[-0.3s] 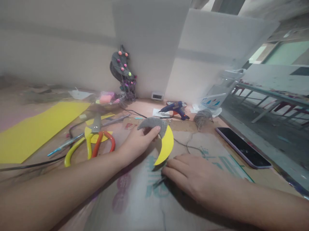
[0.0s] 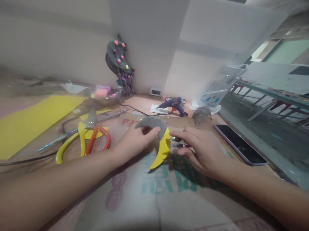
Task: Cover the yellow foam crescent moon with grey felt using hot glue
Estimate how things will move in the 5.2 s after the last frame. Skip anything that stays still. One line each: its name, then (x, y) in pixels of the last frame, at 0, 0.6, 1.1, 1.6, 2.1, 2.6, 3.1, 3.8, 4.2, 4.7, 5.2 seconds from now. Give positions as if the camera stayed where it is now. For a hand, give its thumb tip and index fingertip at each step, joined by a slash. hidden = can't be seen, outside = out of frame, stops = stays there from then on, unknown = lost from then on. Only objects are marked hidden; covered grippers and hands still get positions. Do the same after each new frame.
yellow crescent moon partly covered in grey: (163, 135) (163, 137) (162, 138) (162, 138) (163, 139) (164, 138) (163, 139) (164, 138) (163, 139) (165, 138) (166, 142)
small dark thread snips: (178, 142) (170, 142) (168, 143) (167, 144) (168, 144) (169, 145) (168, 144) (169, 144) (169, 145) (172, 147) (173, 149)
left hand: (159, 128)/(161, 130) (160, 132)/(162, 137) (160, 134)/(159, 142) (159, 134)/(159, 143) (160, 135)/(159, 143) (159, 133)/(160, 141) (159, 134)/(159, 142) (160, 134)/(160, 143) stops
right hand: (179, 151)/(171, 138) (173, 146)/(168, 139) (172, 147)/(168, 140) (174, 146)/(167, 140) (174, 147)/(168, 142) (174, 148)/(170, 142) (172, 147)/(170, 141) (173, 146)/(170, 140) (173, 147)/(169, 142) (176, 148)/(171, 142) (175, 154)/(169, 146)

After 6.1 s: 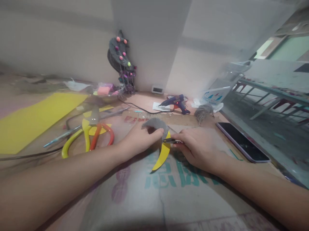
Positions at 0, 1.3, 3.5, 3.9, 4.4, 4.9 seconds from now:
yellow crescent moon partly covered in grey: (166, 135) (166, 136) (168, 136) (169, 133) (170, 132) (170, 131)
small dark thread snips: (174, 141) (175, 140) (180, 140) (185, 135) stops
left hand: (161, 131)/(159, 141) (162, 130)/(161, 138) (164, 129)/(161, 139) (166, 126)/(158, 139) (167, 134)/(160, 141) (169, 133)/(161, 142)

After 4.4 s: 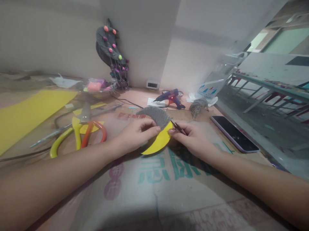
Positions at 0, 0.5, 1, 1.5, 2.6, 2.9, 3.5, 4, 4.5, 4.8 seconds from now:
yellow crescent moon partly covered in grey: (164, 126) (164, 126) (162, 127) (162, 128) (162, 132) (162, 132) (163, 133) stops
small dark thread snips: (179, 128) (179, 127) (177, 128) (178, 130) (170, 136) (169, 136) (167, 138) stops
left hand: (161, 129)/(154, 136) (162, 128)/(154, 137) (160, 123)/(153, 135) (161, 124)/(152, 135) (161, 128)/(152, 139) (160, 129)/(151, 139) (161, 131)/(152, 141) stops
right hand: (167, 132)/(168, 135) (168, 132)/(169, 134) (166, 132)/(169, 137) (171, 133)/(171, 134) (172, 136)/(168, 134) (172, 137)/(167, 135) (171, 138)/(168, 137) stops

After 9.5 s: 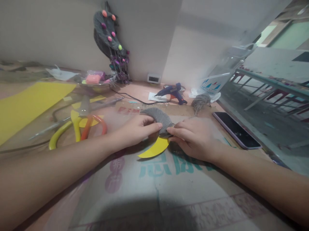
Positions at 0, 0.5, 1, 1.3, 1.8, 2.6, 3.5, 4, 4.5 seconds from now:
yellow crescent moon partly covered in grey: (164, 130) (164, 129) (164, 122) (166, 120) (166, 119) (167, 119) (164, 120) (163, 122) (163, 124)
small dark thread snips: (168, 135) (167, 134) (182, 123) (183, 125) (184, 123) (182, 122) (179, 125) (180, 120) (173, 129)
left hand: (163, 125)/(153, 136) (163, 125)/(153, 136) (162, 117)/(154, 129) (165, 122)/(154, 132) (164, 121)/(156, 133) (164, 122)/(157, 130) (161, 116)/(154, 128) (159, 117)/(155, 129) (160, 119)/(155, 131)
right hand: (172, 136)/(168, 133) (173, 135)/(168, 134) (172, 125)/(174, 132) (172, 126)/(175, 135) (173, 123)/(175, 132) (171, 123)/(170, 129) (168, 127)/(170, 134) (176, 124)/(175, 127) (174, 132)/(170, 129)

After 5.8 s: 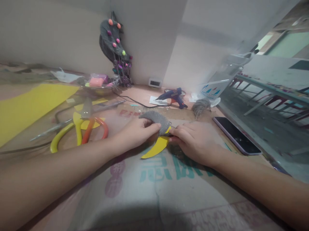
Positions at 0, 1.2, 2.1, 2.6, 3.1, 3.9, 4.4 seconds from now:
yellow crescent moon partly covered in grey: (164, 129) (163, 131) (164, 131) (164, 131) (166, 128) (169, 124) (169, 124)
small dark thread snips: (168, 135) (167, 136) (170, 134) (170, 135) (183, 128) (184, 125) (185, 124)
right hand: (170, 139)/(172, 139) (170, 138)/(169, 135) (172, 135)/(170, 132) (171, 136)/(170, 134) (173, 134)/(175, 128) (173, 128)/(174, 134) (174, 127)/(173, 132)

